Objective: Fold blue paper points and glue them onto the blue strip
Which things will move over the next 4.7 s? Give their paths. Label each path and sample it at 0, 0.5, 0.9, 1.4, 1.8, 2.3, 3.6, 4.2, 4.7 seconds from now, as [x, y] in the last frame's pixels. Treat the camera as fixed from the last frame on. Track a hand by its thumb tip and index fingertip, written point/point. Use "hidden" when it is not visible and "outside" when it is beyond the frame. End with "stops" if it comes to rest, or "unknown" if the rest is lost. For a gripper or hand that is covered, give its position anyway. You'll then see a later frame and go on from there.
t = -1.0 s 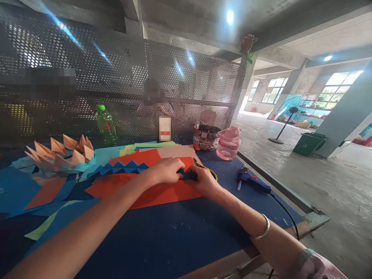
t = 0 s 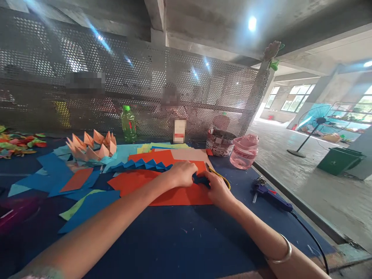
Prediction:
blue paper strip with folded points: [198, 179] [192, 172] [195, 165] [190, 164] [172, 161] stops
small blue paper piece: hidden hidden hidden hidden hidden hidden [125, 181] [179, 178] [183, 184]
left hand: [191, 179]/[193, 180] [186, 171]/[188, 171] [192, 166]/[193, 166] [188, 165]/[194, 158] [166, 180]/[171, 179] [113, 185]/[112, 188] [125, 178]/[105, 188] [178, 179]/[178, 181] [178, 187]/[183, 188]
right hand: [202, 184]/[198, 179] [212, 169]/[207, 165] [215, 167]/[209, 165] [211, 172]/[204, 168] [204, 182]/[198, 178] [204, 184]/[199, 185] [198, 189]/[193, 188] [196, 191]/[191, 173] [190, 190]/[196, 195]

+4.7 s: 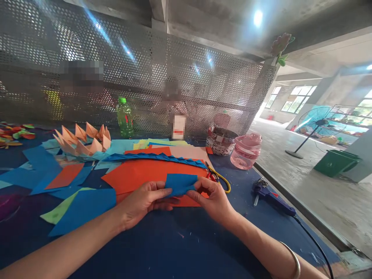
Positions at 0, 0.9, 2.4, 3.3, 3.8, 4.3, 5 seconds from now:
small blue paper piece: [181, 184] [180, 190] [178, 196] [178, 197] [176, 194] [169, 184] [176, 197]
left hand: [175, 188]/[180, 188] [179, 193]/[180, 192] [182, 201]/[181, 201] [181, 204]/[179, 202] [179, 198]/[176, 197] [174, 188]/[170, 187] [180, 206]/[179, 200]
right hand: [188, 191]/[195, 196] [189, 189]/[194, 179] [188, 193]/[195, 202] [181, 205]/[184, 202] [185, 201]/[187, 191] [193, 186]/[195, 178] [184, 205]/[183, 186]

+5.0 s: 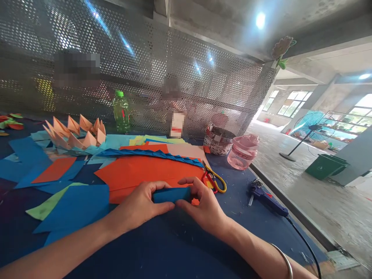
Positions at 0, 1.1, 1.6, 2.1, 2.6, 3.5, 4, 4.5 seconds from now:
small blue paper piece: [172, 195] [179, 187] [176, 191] [177, 187] [177, 181] [167, 188] [166, 187] [171, 193]
left hand: [176, 204]/[174, 199] [176, 195]/[176, 188] [176, 199]/[176, 197] [173, 191]/[167, 197] [168, 184]/[155, 191] [174, 192]/[173, 192] [172, 190]/[173, 190] [175, 188]/[179, 193]
right hand: [180, 203]/[179, 185] [185, 192]/[188, 178] [182, 197]/[185, 181] [184, 193]/[188, 180] [189, 188]/[188, 177] [184, 194]/[183, 179] [193, 184]/[188, 179] [186, 195]/[182, 183]

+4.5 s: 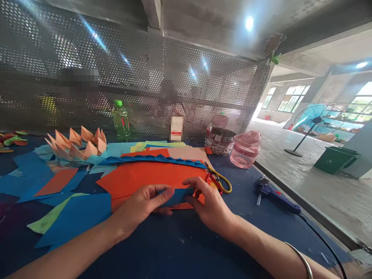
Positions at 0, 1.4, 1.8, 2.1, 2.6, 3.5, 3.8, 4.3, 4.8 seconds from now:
small blue paper piece: [174, 197] [175, 205] [172, 193] [173, 189] [175, 192] [175, 192] [176, 189] stops
left hand: [177, 191]/[182, 196] [180, 208]/[186, 202] [178, 205]/[181, 200] [175, 201]/[179, 193] [178, 206]/[184, 190] stops
right hand: [190, 198]/[185, 186] [192, 198]/[181, 191] [183, 212]/[173, 214] [183, 205]/[181, 208] [183, 204]/[185, 206] [184, 203]/[187, 207] [184, 201]/[194, 176] [181, 208]/[187, 182] [182, 207]/[186, 183]

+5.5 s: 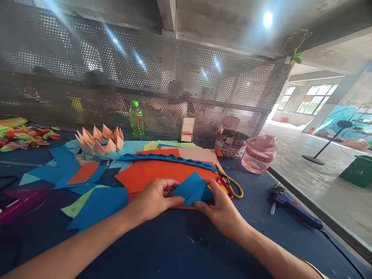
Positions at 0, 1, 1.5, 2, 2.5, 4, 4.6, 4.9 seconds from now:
small blue paper piece: [192, 190] [189, 192] [187, 193] [186, 193] [189, 190] [195, 186] [196, 181] [194, 181]
blue paper sheets: [101, 205] [101, 205] [101, 205] [101, 205] [101, 205] [124, 186] stops
left hand: [188, 204]/[189, 196] [167, 175]/[164, 161] [179, 176]/[181, 163] [189, 179]/[191, 164] [202, 179]/[204, 164] [130, 178]/[130, 173] [198, 194]/[195, 195] [197, 193]/[192, 205]
right hand: [193, 205]/[197, 187] [194, 205]/[195, 187] [194, 207]/[193, 188] [193, 208]/[192, 186] [195, 205]/[194, 186] [197, 197]/[199, 186] stops

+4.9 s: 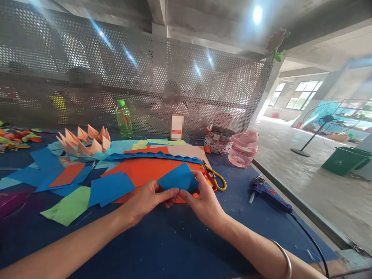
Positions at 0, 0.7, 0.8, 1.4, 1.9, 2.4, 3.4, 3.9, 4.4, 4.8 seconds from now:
small blue paper piece: [178, 179] [176, 183] [176, 185] [175, 179] [169, 172] [165, 174] [160, 175] [161, 176] stops
left hand: [180, 190]/[176, 201] [177, 193]/[173, 200] [175, 191]/[172, 199] [171, 187]/[160, 195] [163, 180]/[162, 184] [161, 177]/[162, 178] [159, 175]/[161, 177] [160, 177]/[162, 179] [164, 185]/[164, 183] [165, 187]/[166, 182]

